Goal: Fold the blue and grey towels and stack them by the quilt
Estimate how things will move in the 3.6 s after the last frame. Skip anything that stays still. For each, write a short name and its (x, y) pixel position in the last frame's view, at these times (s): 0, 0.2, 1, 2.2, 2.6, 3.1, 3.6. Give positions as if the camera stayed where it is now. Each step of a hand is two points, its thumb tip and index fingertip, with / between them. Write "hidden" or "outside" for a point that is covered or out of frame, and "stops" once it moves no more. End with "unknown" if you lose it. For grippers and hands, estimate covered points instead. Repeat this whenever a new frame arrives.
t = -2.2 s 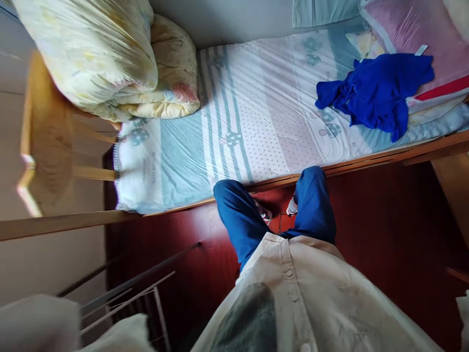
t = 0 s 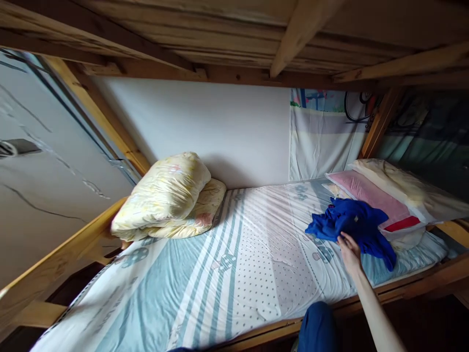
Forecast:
blue towel: (339, 225) (308, 302) outside outside outside outside outside
right hand: (336, 236)/(340, 233) (310, 311)/(311, 299) outside outside outside/(394, 351) outside (383, 300)/(379, 297)

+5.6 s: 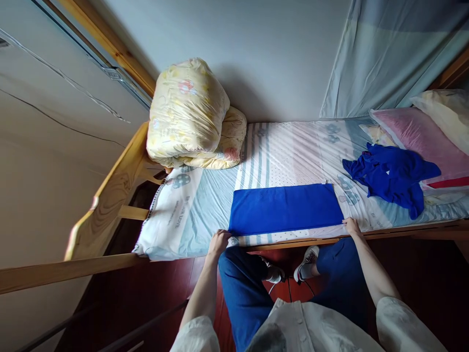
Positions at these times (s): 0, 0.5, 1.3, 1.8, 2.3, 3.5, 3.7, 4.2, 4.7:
left hand: (242, 228)/(236, 222) (269, 214)/(270, 205) (271, 219)/(272, 210) (271, 220)/(271, 209) (272, 219)/(271, 209) (288, 213)/(291, 205) (267, 213)/(268, 204) (240, 213)/(235, 205) (306, 215)/(306, 205)
right hand: (342, 224)/(340, 223) (294, 213)/(292, 202) (286, 215)/(281, 206) (328, 208)/(329, 200) stops

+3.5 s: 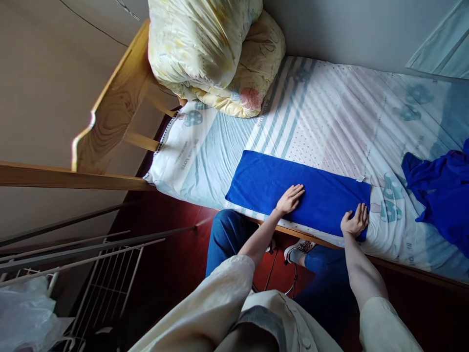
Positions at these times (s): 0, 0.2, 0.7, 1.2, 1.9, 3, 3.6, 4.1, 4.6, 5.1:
left hand: (297, 199)/(305, 190) (273, 190)/(279, 179) (245, 178)/(243, 167) (318, 210)/(323, 198) (270, 178)/(268, 166) (288, 201)/(293, 190) stops
right hand: (350, 211)/(358, 202) (350, 211)/(357, 202) (350, 211)/(358, 202) (350, 211)/(357, 202) (349, 212)/(357, 202) (322, 199)/(329, 190) (333, 188)/(337, 179) (356, 188)/(364, 180) (319, 197)/(325, 186) (367, 217)/(375, 210)

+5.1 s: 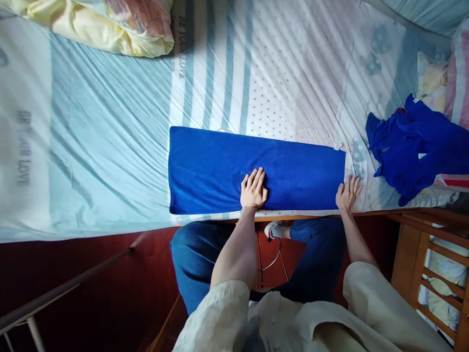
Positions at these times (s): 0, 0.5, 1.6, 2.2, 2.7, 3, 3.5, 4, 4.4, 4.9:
blue towel: (260, 175) (260, 175) (260, 175) (260, 175) (260, 175) (260, 175) (263, 166) (262, 173) (254, 214) (315, 312)
left hand: (264, 186)/(265, 171) (264, 185)/(265, 171) (208, 201)/(198, 180) (212, 184)/(199, 163) (275, 233)/(282, 218) (275, 219)/(276, 214) (273, 207)/(272, 212) (268, 232)/(263, 234) (151, 313)/(166, 283) unknown
right hand: (341, 183)/(346, 174) (272, 182)/(277, 167) (272, 182)/(277, 167) (323, 166)/(330, 157) (270, 150)/(268, 148) (272, 135)/(271, 132) (274, 131)/(276, 136) (284, 127)/(287, 125) (337, 196)/(332, 181) outside

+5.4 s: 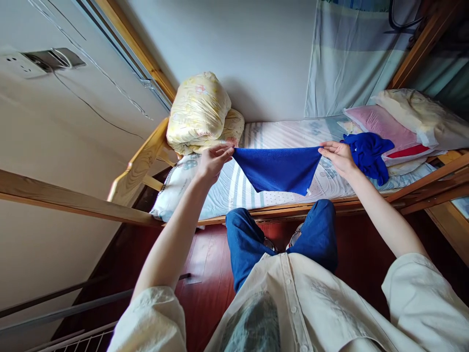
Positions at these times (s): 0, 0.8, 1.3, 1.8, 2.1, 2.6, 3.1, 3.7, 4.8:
blue towel: (278, 168) (276, 172) (271, 152) (276, 174) (276, 175) (277, 180) (277, 182) stops
left hand: (236, 147)/(229, 147) (252, 156)/(248, 155) (249, 160)/(246, 157) (261, 195)/(254, 196) (258, 193)/(253, 194) (260, 203)/(255, 200) (262, 192)/(258, 192) (261, 170)/(261, 169) (270, 174)/(267, 168)
right hand: (314, 149)/(318, 146) (302, 155)/(306, 153) (299, 163)/(299, 159) (295, 195)/(297, 194) (298, 193)/(302, 193) (294, 198)/(300, 199) (292, 191)/(294, 190) (290, 169)/(291, 167) (284, 174)/(286, 166)

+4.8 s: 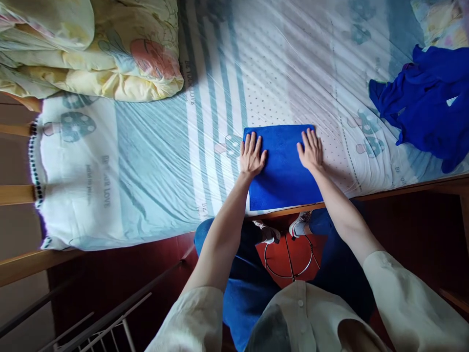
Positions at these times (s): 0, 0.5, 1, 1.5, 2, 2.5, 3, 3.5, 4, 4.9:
left hand: (269, 150)/(262, 134) (264, 196)/(256, 180) (265, 214)/(261, 203) (265, 209)/(257, 199) (259, 205)/(257, 198) (261, 217)/(258, 210) (257, 212)/(256, 211) (254, 196)/(248, 197) (255, 200)/(250, 201) (256, 201)/(251, 202)
right hand: (295, 146)/(298, 130) (308, 183)/(309, 169) (321, 205)/(325, 193) (320, 202)/(323, 192) (315, 196)/(318, 196) (315, 208)/(318, 205) (317, 201)/(319, 198) (312, 187)/(317, 187) (312, 190)/(315, 188) (312, 188)/(314, 190)

